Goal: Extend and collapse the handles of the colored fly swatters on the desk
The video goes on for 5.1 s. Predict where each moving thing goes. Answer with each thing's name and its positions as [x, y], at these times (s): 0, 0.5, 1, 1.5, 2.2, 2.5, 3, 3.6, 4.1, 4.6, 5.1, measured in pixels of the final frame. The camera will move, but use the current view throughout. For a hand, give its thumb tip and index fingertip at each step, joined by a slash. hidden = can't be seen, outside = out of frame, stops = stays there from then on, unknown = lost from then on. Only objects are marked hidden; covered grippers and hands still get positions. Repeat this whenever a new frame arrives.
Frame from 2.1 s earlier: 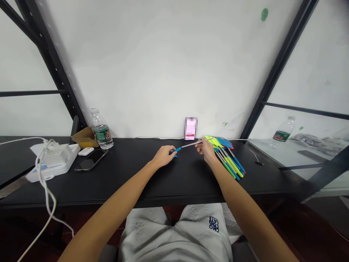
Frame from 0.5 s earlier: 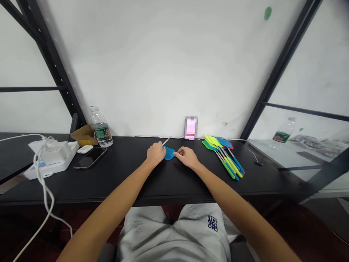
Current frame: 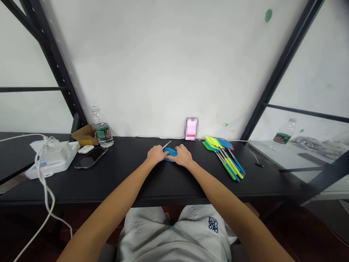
blue fly swatter head: [170, 153] [173, 155] [197, 136] [194, 137] [193, 137] [194, 135] [192, 137] [193, 149] [193, 148] [192, 150] [168, 135]
blue swatter handle with metal rod: [162, 148] [165, 150] [169, 151] [169, 151] [169, 151] [170, 150] [170, 150] [171, 155] [171, 156] [171, 155] [156, 150]
right hand: [166, 157]/[175, 150] [171, 155]/[178, 152] [197, 139]/[198, 141] [191, 140]/[193, 141] [190, 140]/[194, 142] [191, 140]/[195, 142] [189, 141]/[192, 143] [196, 142]/[199, 142] [194, 140]/[198, 141] [194, 141]/[197, 143] [206, 145]/[212, 143]

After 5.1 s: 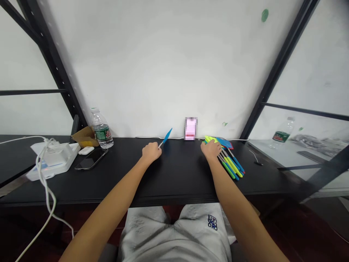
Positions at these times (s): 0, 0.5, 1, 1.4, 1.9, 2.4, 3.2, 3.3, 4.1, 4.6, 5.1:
blue fly swatter head: [167, 135] [156, 140] [148, 140] stops
blue swatter handle with metal rod: [155, 150] [145, 151] [140, 153] [140, 154] [138, 159] stops
neon yellow fly swatter head: [210, 139] [210, 140] [209, 140] [200, 132] [169, 143] [205, 137] [212, 142] [216, 143] [186, 142] [185, 143] [190, 137]
neon yellow swatter grip: hidden hidden hidden hidden hidden [172, 146] [177, 154] [174, 154] [158, 146] stops
telescopic metal swatter rod: hidden hidden hidden hidden hidden [183, 143] [190, 148] [193, 147] [168, 168] [160, 169] [164, 163]
left hand: [159, 149]/[157, 150] [153, 153]/[150, 150] [149, 153]/[145, 150] [145, 153]/[141, 148] [163, 151]/[159, 148] [173, 152]/[170, 147] [177, 158]/[172, 161] [174, 157]/[170, 159] [180, 155]/[175, 159] [177, 152]/[172, 158] [179, 151]/[176, 156]
right hand: [205, 144]/[211, 142] [210, 148]/[215, 145] [212, 148]/[215, 146] [207, 144]/[206, 141] [179, 146]/[175, 143] [190, 137]/[184, 141] [201, 139]/[199, 142] [207, 138]/[204, 142] [181, 142]/[181, 150] [181, 144]/[182, 148] [191, 137]/[192, 137]

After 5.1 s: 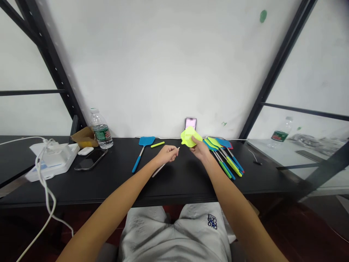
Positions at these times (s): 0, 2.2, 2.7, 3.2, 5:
neon yellow fly swatter head: [190, 137] [189, 154] stops
neon yellow swatter grip: [158, 144] [162, 143] [161, 144] [164, 147] [175, 153]
telescopic metal swatter rod: [165, 163] hidden [191, 144] [189, 145] [187, 147]
left hand: [179, 151]/[176, 156] [164, 146]/[164, 147] [161, 149]/[158, 147] [159, 150]/[161, 148] [177, 154]/[176, 155]

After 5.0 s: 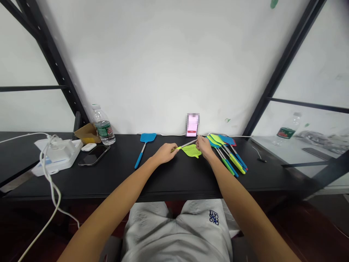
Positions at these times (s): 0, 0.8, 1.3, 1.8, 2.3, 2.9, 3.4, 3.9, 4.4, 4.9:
neon yellow fly swatter head: [191, 151] [189, 150] [195, 137] [198, 131] [198, 133] [198, 131] [201, 133] [201, 135] [205, 135] [212, 136]
telescopic metal swatter rod: [189, 143] [180, 142] [181, 142] [183, 143] [184, 144] [185, 143] [187, 145] [185, 146] [187, 145] [189, 144]
right hand: [197, 134]/[199, 142] [185, 153]/[196, 147] [197, 135]/[198, 138] [198, 132]/[202, 138] [199, 133]/[201, 137] [196, 133]/[197, 138] [192, 135]/[190, 143] [188, 139]/[194, 145] [192, 139]/[199, 142] [200, 135]/[201, 141]

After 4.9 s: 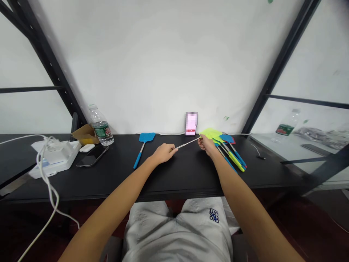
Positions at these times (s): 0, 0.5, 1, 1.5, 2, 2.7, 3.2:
neon yellow fly swatter head: [211, 135] [210, 133] [209, 132] [200, 130] [197, 131] [160, 123] [153, 135]
neon yellow swatter grip: hidden hidden hidden hidden [163, 161] [147, 160] hidden
telescopic metal swatter rod: [188, 143] [188, 142] [187, 143] [183, 143] [183, 143] [155, 135] hidden
left hand: [177, 150]/[174, 154] [176, 149]/[174, 154] [175, 150]/[174, 154] [177, 150]/[177, 155] [180, 149]/[177, 154] [155, 140]/[154, 143] [151, 148]/[147, 145]
right hand: [199, 134]/[200, 139] [202, 133]/[205, 136] [200, 133]/[204, 136] [189, 136]/[193, 139] [188, 136]/[190, 139] [206, 143]/[213, 141] [206, 145]/[213, 142]

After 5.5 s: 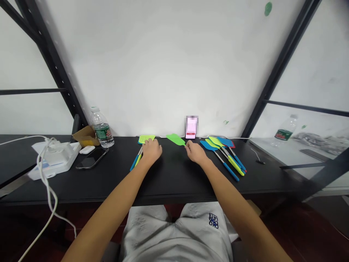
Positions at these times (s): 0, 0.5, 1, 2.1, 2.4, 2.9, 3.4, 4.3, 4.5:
green fly swatter: [176, 139] [201, 141] [213, 137] [211, 141] [212, 140] [227, 142] [217, 137] [193, 140] [192, 141]
green swatter grip: hidden hidden [176, 153] [174, 148] [174, 147] [163, 142] [163, 147] stops
left hand: [160, 146]/[155, 144] [172, 152]/[168, 149] [175, 156]/[171, 150] [168, 151]/[167, 152] [169, 150]/[168, 151] [160, 146]/[158, 147] [162, 149]/[158, 150] [183, 155]/[178, 161] [183, 155]/[178, 161]
right hand: [186, 147]/[187, 148] [192, 138]/[188, 143] [194, 137]/[188, 143] [190, 138]/[191, 148] [190, 137]/[192, 147] [205, 135]/[204, 141] [195, 138]/[199, 144] [189, 139]/[189, 145] [191, 140]/[190, 144]

